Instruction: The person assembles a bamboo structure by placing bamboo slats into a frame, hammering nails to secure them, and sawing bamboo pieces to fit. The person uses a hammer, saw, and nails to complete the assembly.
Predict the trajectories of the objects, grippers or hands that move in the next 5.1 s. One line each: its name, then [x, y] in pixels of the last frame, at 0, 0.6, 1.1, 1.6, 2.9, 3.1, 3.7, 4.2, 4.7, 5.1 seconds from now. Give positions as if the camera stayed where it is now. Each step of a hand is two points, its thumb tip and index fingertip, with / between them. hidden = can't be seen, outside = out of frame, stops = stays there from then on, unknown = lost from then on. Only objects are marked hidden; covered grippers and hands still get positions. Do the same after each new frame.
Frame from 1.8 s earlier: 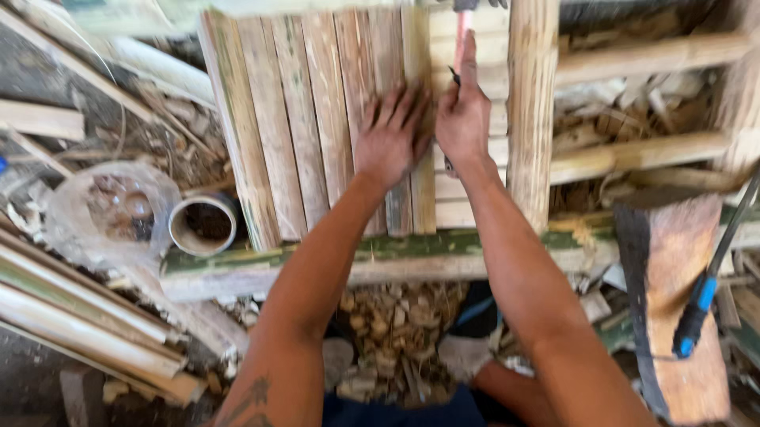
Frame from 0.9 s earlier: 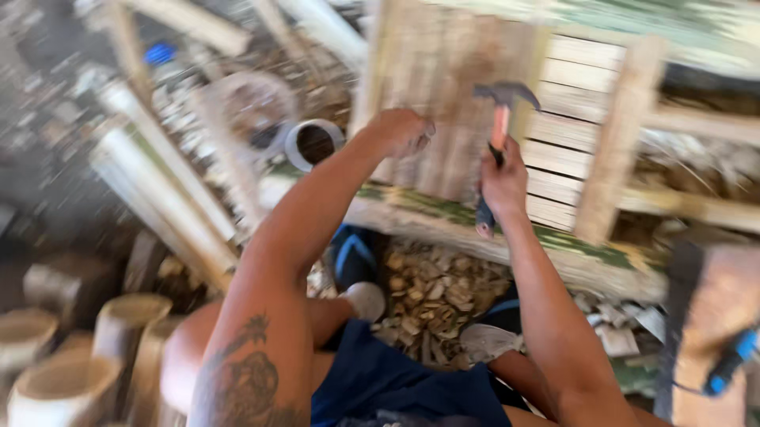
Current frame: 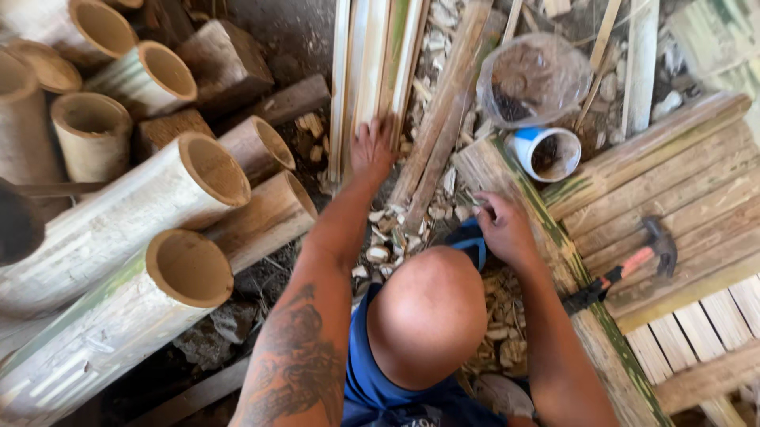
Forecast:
tan bamboo slat: hidden [408, 64] [400, 60] [429, 70] outside [728, 290] [719, 349] [700, 342] [699, 348] [699, 349]
left hand: [399, 157]/[388, 113] [396, 143]/[394, 127] [395, 130]/[371, 102] [427, 148]/[419, 132] [608, 186]/[652, 138] [663, 241]/[730, 231] [686, 349]/[687, 371] [675, 334]/[685, 363] [641, 358]/[685, 377] [638, 359]/[680, 372]
right hand: [476, 210]/[476, 193] [474, 219]/[473, 205] [477, 223]/[477, 210] [474, 222]/[473, 211] [714, 292]/[743, 276] [747, 362]/outside [662, 379]/[680, 380] [663, 370]/[669, 365] [675, 377]/[670, 371] [701, 397]/[698, 388]

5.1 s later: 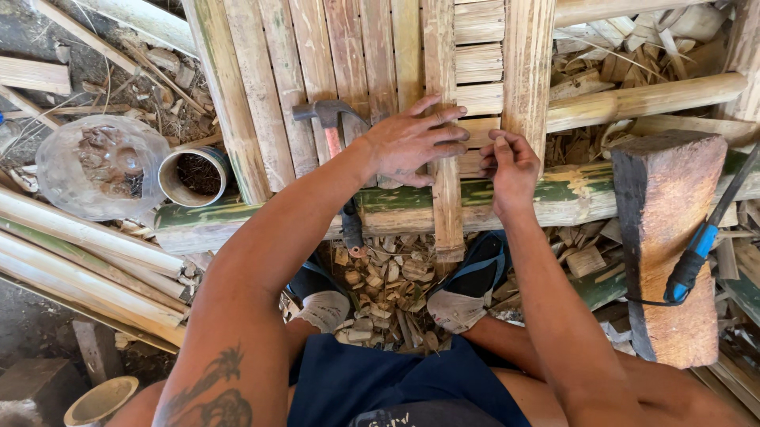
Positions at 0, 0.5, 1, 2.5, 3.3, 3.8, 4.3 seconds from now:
tan bamboo slat: [443, 119] [443, 120] [538, 149] [718, 230] outside [644, 228] [467, 85]
machete with blue and black handle: [710, 228] [710, 228] [737, 251] [731, 224] outside [698, 228] [696, 222]
left hand: [427, 186]/[462, 148] [425, 187]/[460, 148] [577, 181]/[566, 133] [603, 255]/[604, 229] [597, 259]/[594, 236] [563, 254]/[561, 250] [453, 131]/[451, 113]
right hand: [498, 138]/[492, 133] [515, 131]/[509, 126] [690, 262]/[741, 253] [715, 242]/[745, 245] [758, 261]/outside [699, 252]/[713, 257] [653, 250]/[711, 243]

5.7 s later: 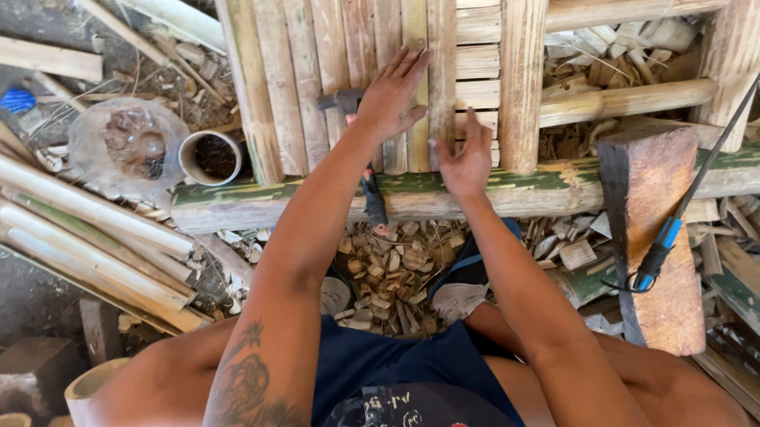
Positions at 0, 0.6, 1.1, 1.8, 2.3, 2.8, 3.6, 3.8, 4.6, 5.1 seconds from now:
claw hammer with orange and black handle: [355, 130] [355, 137] [353, 139] [518, 198] [490, 187] [490, 183] [505, 183] [481, 195] [414, 165] [347, 146]
tan bamboo slat: [442, 77] [427, 67] [427, 67] [452, 67] [448, 65] [450, 61] [447, 69] [449, 73] [443, 51] [443, 51]
left hand: [423, 115]/[426, 53] [218, 151]/[223, 151] [224, 157]/[228, 151] [454, 165]/[454, 162] [449, 166]/[450, 163] [447, 167]/[448, 160] [425, 157]/[453, 123] [427, 153]/[455, 122] [358, 143]/[359, 116] [236, 144]/[239, 144]
right hand: [433, 144]/[472, 113] [346, 167]/[359, 160] [348, 168]/[357, 156] [509, 216]/[523, 191] [492, 223]/[501, 178] [496, 232]/[509, 182] [491, 215]/[512, 178] [485, 228]/[491, 185] [414, 192]/[417, 155] [348, 173]/[349, 142]

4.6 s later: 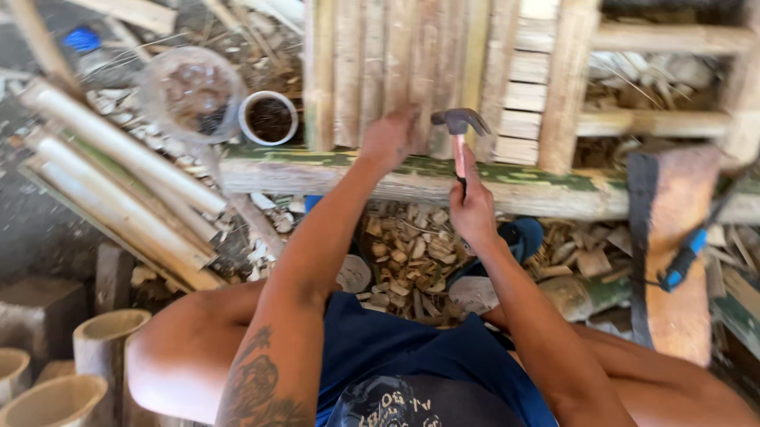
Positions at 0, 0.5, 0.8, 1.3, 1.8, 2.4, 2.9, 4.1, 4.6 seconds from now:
claw hammer with orange and black handle: [461, 159] [400, 133] [404, 131] [543, 39] [527, 58] [552, 1] [547, 4] [459, 103] [407, 126]
left hand: [412, 130]/[419, 105] [286, 116]/[287, 118] [284, 115]/[289, 112] [434, 15]/[434, 8] outside outside [500, 74]/[512, 30] [364, 109]/[364, 99] [181, 205]/[188, 209]
right hand: [457, 185]/[467, 149] [397, 157]/[403, 128] [399, 155]/[407, 123] [532, 62]/[556, 21] [523, 84]/[541, 51] [548, 38]/outside [538, 45]/outside [453, 124]/[453, 116] [279, 194]/[271, 182]

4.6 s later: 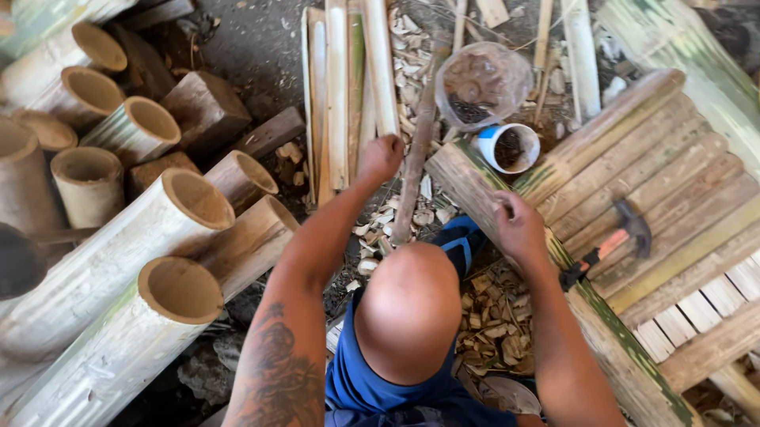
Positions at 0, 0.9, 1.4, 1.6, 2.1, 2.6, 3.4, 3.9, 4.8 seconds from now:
grey-brown bamboo slat with greenish end: [420, 136] [419, 49] [674, 218] [681, 304] [663, 302] [667, 308] [659, 297] [692, 354] [717, 393]
left hand: [402, 140]/[398, 145] [438, 60]/[414, 34] [689, 265]/[714, 292] [697, 321]/[712, 349] [687, 309]/[704, 341] [660, 333]/[695, 348] [662, 335]/[689, 346] outside outside
right hand: [497, 207]/[497, 192] [528, 226]/[528, 212] [694, 342]/[735, 335] [676, 367]/[712, 369] [665, 355]/[691, 355] [678, 359]/[685, 356] outside outside outside

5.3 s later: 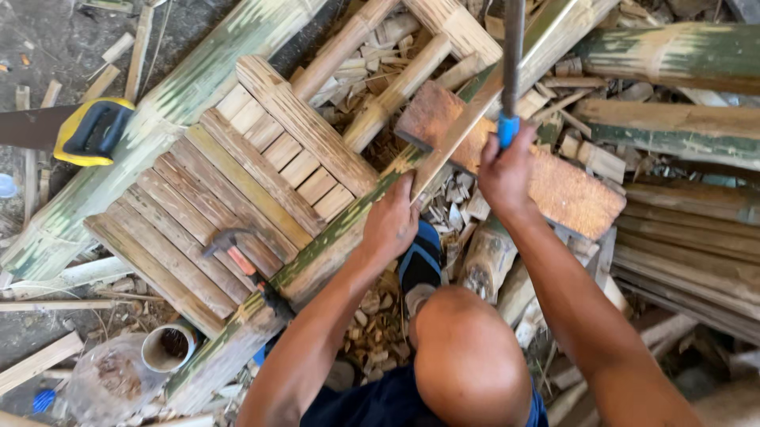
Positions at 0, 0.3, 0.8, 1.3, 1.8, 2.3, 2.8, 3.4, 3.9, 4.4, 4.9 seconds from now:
claw hammer with orange and black handle: [242, 262] [242, 262] [242, 262] [242, 262] [242, 262] [242, 262] [242, 262] [242, 262] [242, 262] [229, 270] [228, 275]
grey-brown bamboo slat with greenish end: [475, 109] [494, 107] [452, 170] [275, 151] [267, 150] [272, 149] [277, 149] [274, 148] [267, 153] stops
machete with blue and black handle: [509, 116] [549, 95] [482, 140] [485, 131] stops
left hand: [416, 192]/[412, 177] [426, 191]/[419, 169] [435, 184]/[427, 179] [287, 165]/[271, 152] [295, 190]/[271, 143] [298, 186]/[272, 139] [296, 182]/[255, 131] [296, 179]/[256, 132] [253, 192]/[214, 165] [168, 333]/[172, 329] [185, 322]/[191, 320]
right hand: [481, 133]/[500, 114] [515, 122]/[529, 113] [481, 146]/[499, 136] [368, 178]/[362, 160] [303, 198]/[298, 166] [308, 195]/[306, 163] [312, 189]/[309, 167] [311, 195]/[306, 165] [281, 236]/[274, 210] [249, 288]/[247, 273] [248, 289]/[246, 276]

